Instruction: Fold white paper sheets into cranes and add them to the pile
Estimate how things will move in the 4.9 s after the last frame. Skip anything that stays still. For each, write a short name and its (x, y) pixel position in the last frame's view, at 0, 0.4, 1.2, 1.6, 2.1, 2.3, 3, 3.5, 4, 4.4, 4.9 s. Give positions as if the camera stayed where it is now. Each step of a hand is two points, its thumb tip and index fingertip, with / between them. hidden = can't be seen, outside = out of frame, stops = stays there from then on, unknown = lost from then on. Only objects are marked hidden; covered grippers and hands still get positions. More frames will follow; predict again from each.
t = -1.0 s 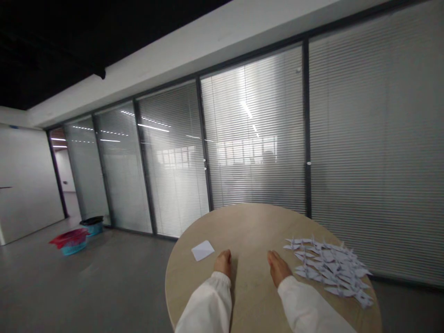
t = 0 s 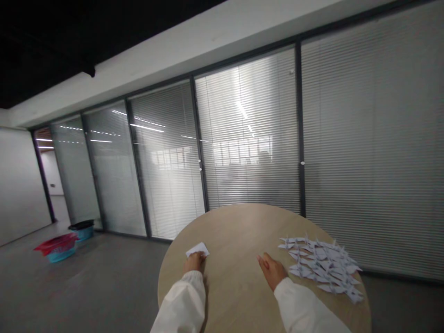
white square paper sheet with printed text: (198, 249) (197, 250) (232, 252) (240, 255) (239, 254) (244, 260) (250, 263) (250, 263) (250, 264) (251, 264) (251, 259)
left hand: (203, 258)/(204, 254) (200, 255)/(201, 256) (222, 244)/(225, 251) (234, 248)/(236, 256) (241, 255)/(241, 253) (245, 255)/(250, 261) (253, 275)/(253, 263) (251, 274)/(251, 266) (251, 274)/(251, 267) (252, 275)/(252, 268) (250, 263)/(245, 256)
right hand: (259, 258)/(263, 268) (259, 258)/(263, 268) (258, 269)/(248, 252) (252, 269)/(245, 265) (248, 271)/(243, 270) (249, 264)/(248, 266) (253, 261)/(255, 261) (252, 261)/(252, 262) (252, 260)/(251, 261) (252, 261)/(251, 262) (254, 255)/(255, 259)

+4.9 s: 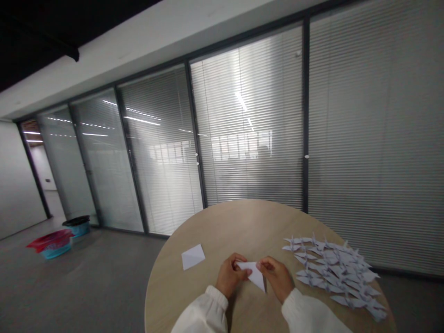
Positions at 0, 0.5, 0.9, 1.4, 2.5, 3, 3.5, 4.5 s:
white square paper sheet with printed text: (254, 273) (253, 271) (252, 271) (243, 277) (248, 264) (252, 261) (253, 259) (254, 255)
left hand: (252, 272)/(246, 263) (247, 262)/(244, 267) (240, 254)/(242, 265) (237, 254)/(238, 264) (246, 258)/(246, 269) (250, 262)/(257, 273) (252, 265)/(258, 276) (254, 268)/(257, 283)
right hand: (257, 263)/(257, 268) (259, 261)/(258, 266) (259, 261)/(258, 267) (251, 273)/(249, 279) (257, 266)/(253, 267) (262, 262)/(258, 264) (262, 260)/(260, 261) (264, 258)/(262, 259)

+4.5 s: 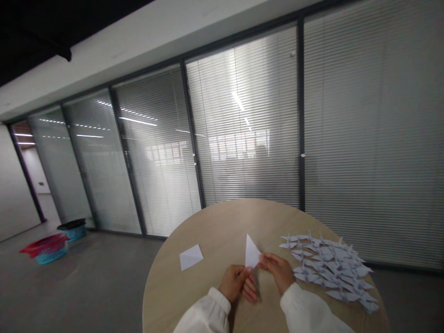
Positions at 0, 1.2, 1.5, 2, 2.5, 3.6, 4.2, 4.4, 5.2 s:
white square paper sheet with printed text: (252, 253) (244, 262) (247, 265) (249, 262) (250, 262) (249, 264) (245, 260) (245, 263) (251, 269)
left hand: (252, 266)/(255, 281) (243, 256)/(247, 251) (245, 258)/(248, 254) (240, 254)/(245, 259) (243, 258)/(243, 248) (248, 262)/(249, 269) (245, 257)/(245, 261) (243, 258)/(242, 256) (252, 266)/(248, 267)
right hand: (262, 256)/(260, 257) (257, 259)/(257, 264) (251, 267)/(251, 269) (262, 254)/(263, 257) (263, 255)/(260, 250) (248, 269)/(249, 259) (257, 277)/(252, 252) (259, 274)/(250, 250) (254, 262)/(252, 263)

